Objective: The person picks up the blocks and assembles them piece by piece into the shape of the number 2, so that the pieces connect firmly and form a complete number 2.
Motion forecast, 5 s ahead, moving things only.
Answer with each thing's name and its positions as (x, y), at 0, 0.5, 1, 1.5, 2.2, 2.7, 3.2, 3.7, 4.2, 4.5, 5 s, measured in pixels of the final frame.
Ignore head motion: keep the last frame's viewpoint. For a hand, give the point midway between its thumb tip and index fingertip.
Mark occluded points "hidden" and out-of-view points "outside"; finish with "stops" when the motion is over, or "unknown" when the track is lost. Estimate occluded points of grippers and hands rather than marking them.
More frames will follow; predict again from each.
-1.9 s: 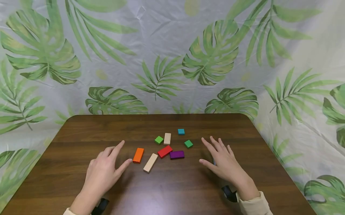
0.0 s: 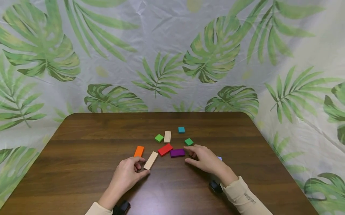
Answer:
long natural wood block: (151, 161) (151, 160) (151, 160) (150, 160) (151, 162) (153, 165) (155, 169) (155, 172) stops

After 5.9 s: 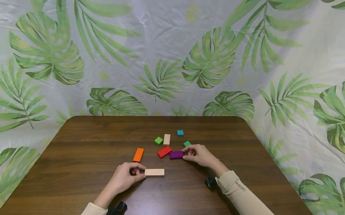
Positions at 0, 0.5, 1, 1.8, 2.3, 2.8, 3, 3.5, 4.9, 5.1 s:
purple rectangular block: (176, 155) (177, 157) (178, 159) (177, 165) (173, 168) (171, 170) stops
right hand: (185, 154) (186, 156) (186, 158) (186, 163) (182, 168) (181, 170) (181, 171) (181, 171) (180, 168) (180, 165)

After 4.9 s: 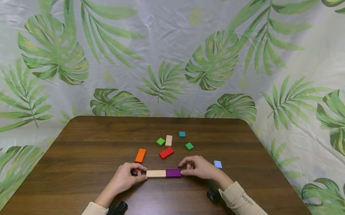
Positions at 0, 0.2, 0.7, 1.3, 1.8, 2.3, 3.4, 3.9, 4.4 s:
red rectangular block: (167, 153) (167, 153) (167, 153) (167, 153) (166, 152) (166, 152) (162, 156) (159, 158) (156, 160)
right hand: (182, 169) (182, 166) (178, 158) (174, 150) (172, 148) (172, 149) (169, 152) (165, 154) (163, 156)

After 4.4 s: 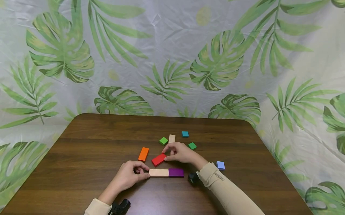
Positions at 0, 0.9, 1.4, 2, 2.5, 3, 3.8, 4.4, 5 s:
right hand: (166, 156) (162, 158) (162, 159) (162, 159) (161, 159) (162, 157) (178, 149) (179, 145) (175, 139)

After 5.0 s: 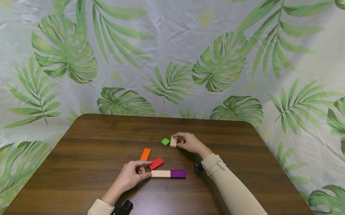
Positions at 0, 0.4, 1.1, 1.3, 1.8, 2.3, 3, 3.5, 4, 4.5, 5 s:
short natural wood block: (174, 142) (173, 142) (173, 142) (173, 143) (174, 146) (174, 149) (173, 151) (171, 153) (169, 155) stops
right hand: (177, 140) (177, 140) (177, 141) (177, 142) (178, 144) (178, 146) (179, 149) (177, 151) (175, 152) stops

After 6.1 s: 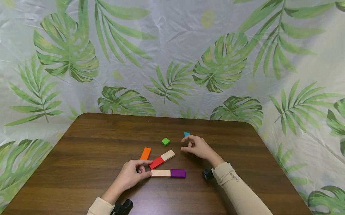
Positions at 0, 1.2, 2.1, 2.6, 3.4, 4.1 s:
dark green square block: hidden (195, 147) (193, 146) (190, 146) (183, 147) (177, 147)
right hand: (184, 145) (198, 146) (195, 146) (193, 146) (186, 146) (180, 147)

